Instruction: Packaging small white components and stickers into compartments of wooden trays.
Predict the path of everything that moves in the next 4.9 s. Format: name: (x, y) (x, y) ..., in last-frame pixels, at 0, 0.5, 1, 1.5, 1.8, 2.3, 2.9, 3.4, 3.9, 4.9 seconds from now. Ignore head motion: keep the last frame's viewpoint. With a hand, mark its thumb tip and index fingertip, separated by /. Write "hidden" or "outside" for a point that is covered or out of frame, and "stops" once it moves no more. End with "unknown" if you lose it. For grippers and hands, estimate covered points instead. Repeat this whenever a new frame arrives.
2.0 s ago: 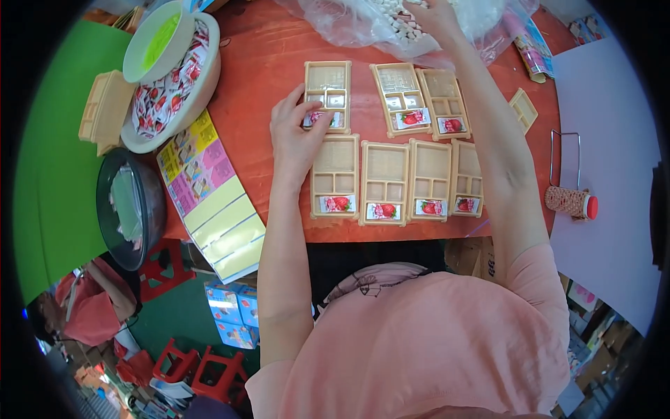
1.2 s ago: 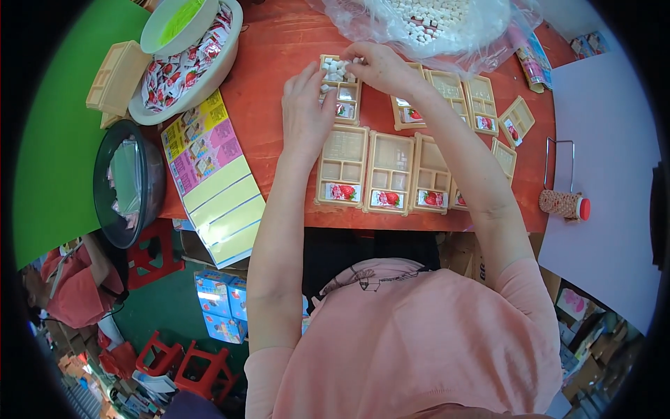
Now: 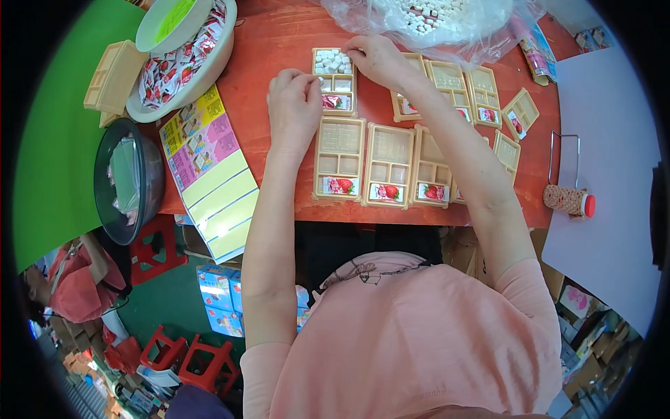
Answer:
handful of small white pieces: hidden hidden hidden (407, 12) (408, 40) (398, 69) (409, 70) (409, 70) (409, 70) (396, 72)
handful of small white pieces: hidden hidden hidden hidden hidden hidden hidden (397, 17) (410, 46) hidden
left hand: (315, 84)/(312, 80) (310, 84)/(306, 83) (314, 79)/(311, 76) (316, 75)/(312, 75) (379, 67)/(374, 66) (391, 94)/(386, 89) (405, 79)/(398, 66) (380, 45)/(377, 43) (386, 88)/(388, 77) (433, 121)/(413, 84)
right hand: (344, 51)/(344, 44) (356, 31)/(356, 30) (393, 10)/(396, 3) (399, 10)/(400, 8) (398, 40)/(395, 34) (394, 66)/(389, 57) (403, 22)/(407, 15) (392, 22)/(391, 14) (405, 50)/(399, 38) (395, 33)/(388, 29)

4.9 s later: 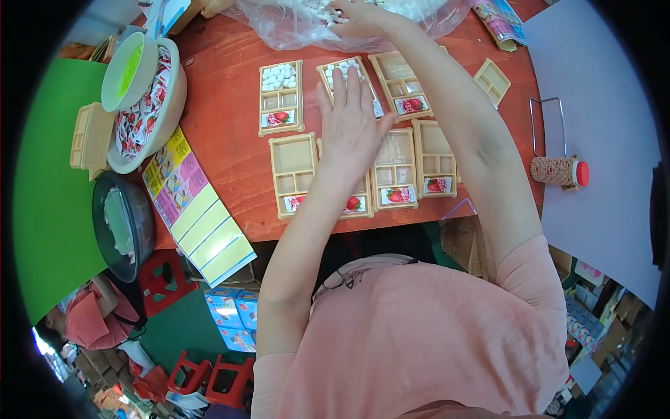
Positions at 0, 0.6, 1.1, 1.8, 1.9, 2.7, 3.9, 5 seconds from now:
handful of small white pieces: (341, 73) (355, 70) stops
handful of small white pieces: (334, 15) (352, 14) (401, 60) (390, 62) (393, 62) (394, 63) hidden (398, 63)
handful of small white pieces: hidden hidden hidden hidden hidden outside (399, 59) (446, 57)
left hand: (398, 115)/(371, 80) (403, 152)/(390, 119) (413, 109)/(388, 71) (435, 104)/(413, 68) (436, 105)/(414, 69) (432, 106)/(411, 70) (386, 72)/(392, 56) (428, 101)/(406, 67)
right hand: (351, 29)/(344, 26) (345, 18)/(342, 9) (399, 65)/(392, 52) (405, 31)/(396, 18) (398, 30)/(390, 19) (360, 4)/outside (400, 62)/(395, 47) (433, 54)/(427, 53)

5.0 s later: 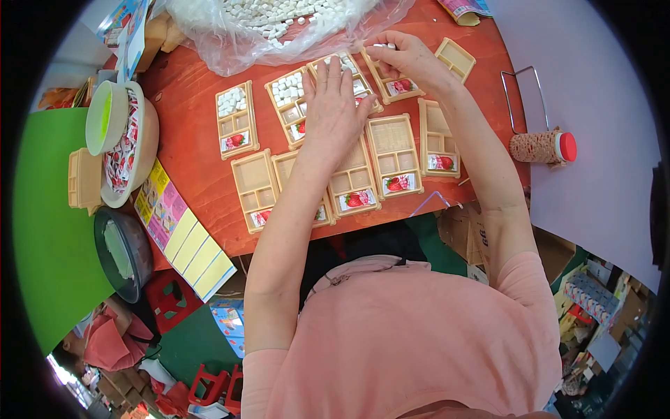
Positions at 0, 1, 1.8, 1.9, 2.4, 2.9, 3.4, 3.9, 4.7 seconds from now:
handful of small white pieces: hidden hidden (309, 8) outside (393, 38) (377, 46) (374, 50) (378, 45) (378, 45)
left hand: (373, 97)/(346, 68) (362, 126)/(331, 98) (413, 219)/(408, 195) stops
right hand: (366, 49)/(363, 49) (383, 33)/(372, 25) (304, 18)/(302, 12) (310, 12)/(309, 9) (383, 43)/(381, 32) (387, 29)/(383, 23) (374, 39)/(379, 34) (393, 32)/(398, 30) (337, 52)/(341, 50)

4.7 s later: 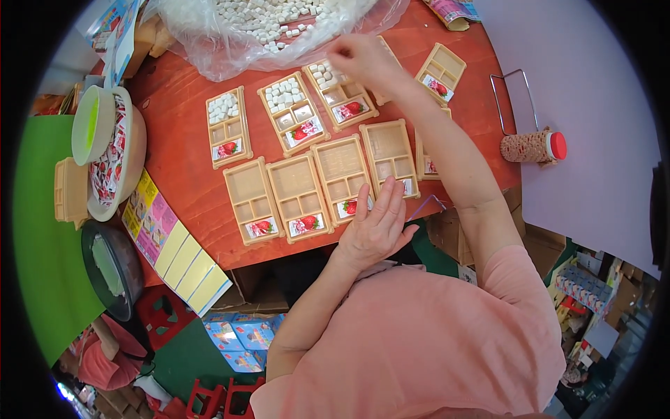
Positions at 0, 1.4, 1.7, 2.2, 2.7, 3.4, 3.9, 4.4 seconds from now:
handful of small white pieces: hidden (263, 14) (287, 4) (462, 32) (466, 58) stops
right hand: (332, 57)/(336, 54) (254, 31)/(266, 11) (275, 21)/(275, 16) (420, 32)/(420, 30) (442, 53)/(442, 45) (451, 57)/(448, 52) (419, 45)/(422, 39) (444, 52)/(443, 49)

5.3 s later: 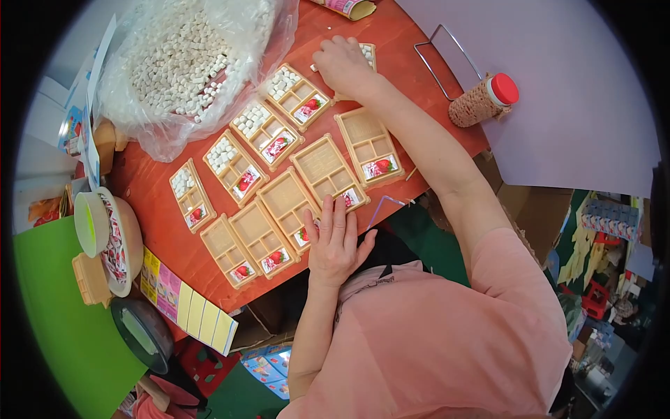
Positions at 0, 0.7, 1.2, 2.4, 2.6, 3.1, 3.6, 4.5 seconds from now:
beige compartment tray with strawberry packet: (357, 70) (357, 70) (357, 70) (357, 70) (357, 70) (328, 70) (314, 70) (314, 70)
handful of small white pieces: (366, 53) (366, 53) (366, 53) (366, 53) (366, 53) (318, 55) (301, 60) (301, 60)
right hand: (318, 67)/(321, 64) (365, 51)/(364, 46) (340, 45)/(344, 40) (369, 54)/(373, 57) (367, 43)/(375, 46) (316, 72)/(337, 33) (213, 68)/(217, 64) (207, 57)/(204, 51)

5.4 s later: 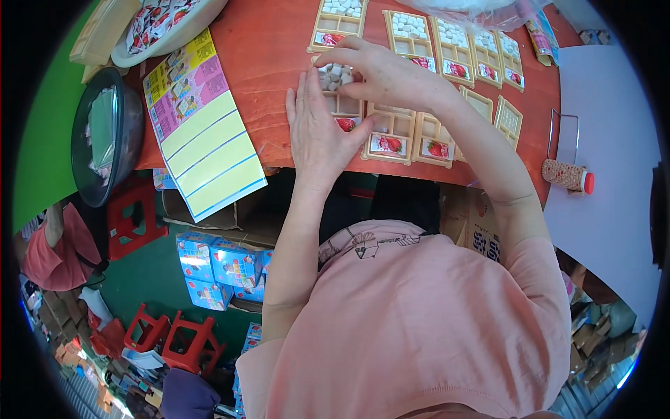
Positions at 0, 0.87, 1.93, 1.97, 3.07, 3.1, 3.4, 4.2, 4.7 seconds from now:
handful of small white pieces: hidden hidden (370, 55) (370, 55) (392, 103) (392, 103) (392, 103) hidden hidden
left hand: (369, 120)/(312, 67) (350, 95)/(327, 76) (352, 99)/(346, 80) (352, 99)/(345, 81) (397, 151)/(381, 128) (399, 151)/(383, 127) (398, 150)/(380, 126) (399, 145)/(384, 121) (400, 143)/(385, 120)
right hand: (342, 85)/(319, 61) outside (354, 60)/(347, 56) (356, 59)/(348, 55) (411, 29)/(408, 22) (420, 6)/(419, 1) outside (384, 99)/(379, 84) (408, 78)/(396, 71)

